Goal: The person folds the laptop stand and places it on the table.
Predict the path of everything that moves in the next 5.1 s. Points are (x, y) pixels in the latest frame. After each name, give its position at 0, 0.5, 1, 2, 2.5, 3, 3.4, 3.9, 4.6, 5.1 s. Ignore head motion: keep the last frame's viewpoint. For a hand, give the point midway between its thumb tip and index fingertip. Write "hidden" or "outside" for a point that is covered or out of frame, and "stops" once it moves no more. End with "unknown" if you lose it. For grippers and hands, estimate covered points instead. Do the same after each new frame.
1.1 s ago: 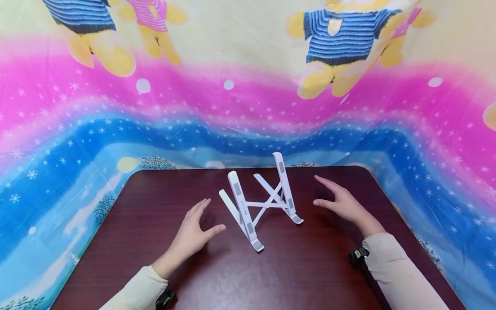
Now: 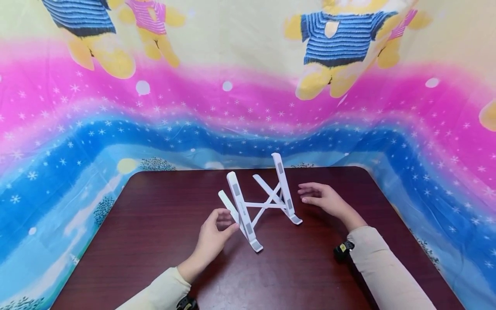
left hand: (237, 220) (244, 221) (247, 223) (248, 223) (246, 223) (242, 219) (240, 217) (237, 215) (234, 211) (233, 212)
right hand: (303, 193) (297, 193) (291, 195) (290, 198) (291, 201) (291, 204) (291, 206) (291, 209) stops

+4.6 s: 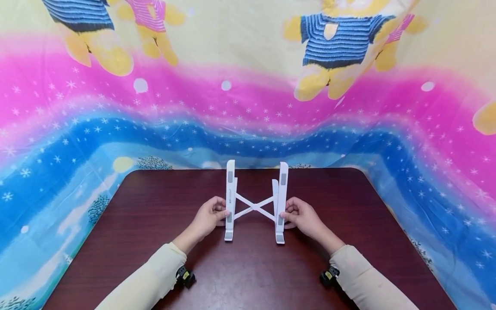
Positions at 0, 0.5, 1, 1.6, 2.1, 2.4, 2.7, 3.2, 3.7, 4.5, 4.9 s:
left hand: (231, 211) (230, 212) (231, 211) (233, 212) (234, 212) (235, 212) (236, 212) (238, 211) (240, 210) (245, 209) (247, 209)
right hand: (285, 213) (285, 212) (284, 212) (282, 213) (281, 212) (280, 212) (279, 211) (278, 210) (276, 210) stops

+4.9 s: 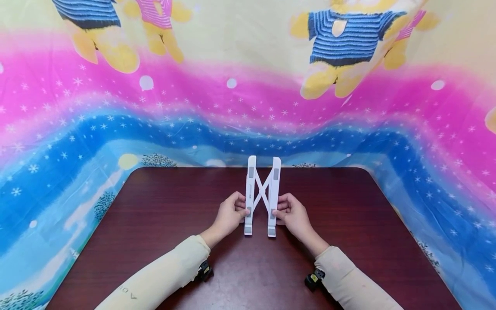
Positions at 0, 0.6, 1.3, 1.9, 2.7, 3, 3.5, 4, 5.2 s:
white folding laptop stand: (263, 195) (263, 196) (265, 195) (265, 195) (265, 195) (266, 195) (265, 196) (271, 196) (275, 198)
left hand: (251, 207) (255, 207) (258, 207) (261, 207) (265, 213) (263, 218) (261, 217) (262, 216) (268, 223)
right hand: (277, 208) (275, 207) (273, 206) (271, 207) (280, 186) (280, 160) (273, 162) (282, 164) (287, 167)

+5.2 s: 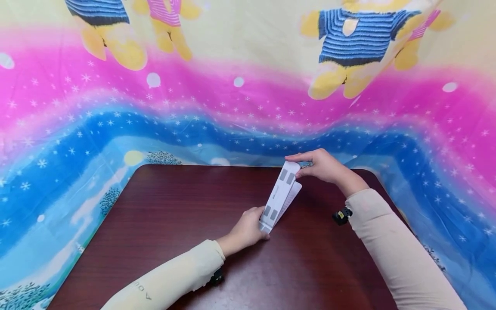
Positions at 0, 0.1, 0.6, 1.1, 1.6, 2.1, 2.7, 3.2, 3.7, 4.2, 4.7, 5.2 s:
white folding laptop stand: (281, 198) (282, 198) (284, 200) (287, 204) (289, 207) (290, 209) (290, 209) (290, 209) (291, 209) (290, 209) (289, 209) (284, 210)
left hand: (272, 224) (273, 223) (270, 222) (268, 220) (267, 219) (265, 217) (278, 204) (305, 184) (318, 183) (318, 186) (317, 187) (310, 185)
right hand: (293, 168) (296, 169) (301, 172) (307, 176) (311, 180) (313, 183) (327, 190) (332, 209) (332, 218) (330, 221) (328, 225) (320, 232)

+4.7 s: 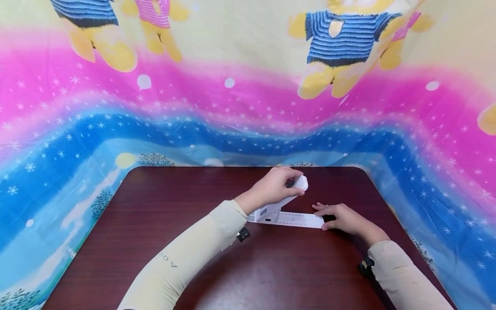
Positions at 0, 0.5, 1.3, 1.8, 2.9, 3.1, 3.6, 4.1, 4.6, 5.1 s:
white folding laptop stand: (282, 208) (276, 208) (276, 208) (276, 208) (275, 208) (275, 208) (273, 209) stops
left hand: (308, 184) (301, 183) (297, 185) (295, 186) (287, 186) (287, 186) (282, 185) (279, 185) (278, 186) (276, 183)
right hand: (320, 222) (312, 229) (306, 233) (308, 235) (301, 235) (301, 235) (297, 237) (293, 237) (289, 238) (282, 237)

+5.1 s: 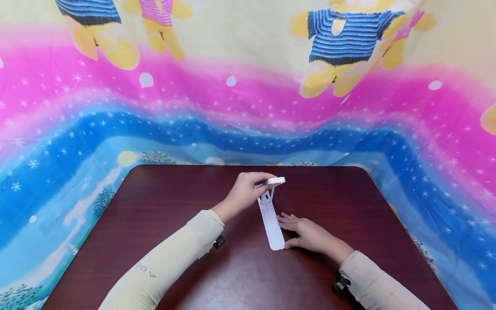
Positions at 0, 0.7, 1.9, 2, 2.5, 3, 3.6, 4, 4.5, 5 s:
left hand: (277, 182) (274, 185) (267, 185) (266, 186) (254, 190) (258, 202) (259, 206) (259, 206) (259, 203) (258, 196)
right hand: (283, 236) (277, 232) (270, 223) (270, 221) (273, 209) (268, 206) (266, 207) (266, 206) (265, 203) (268, 197)

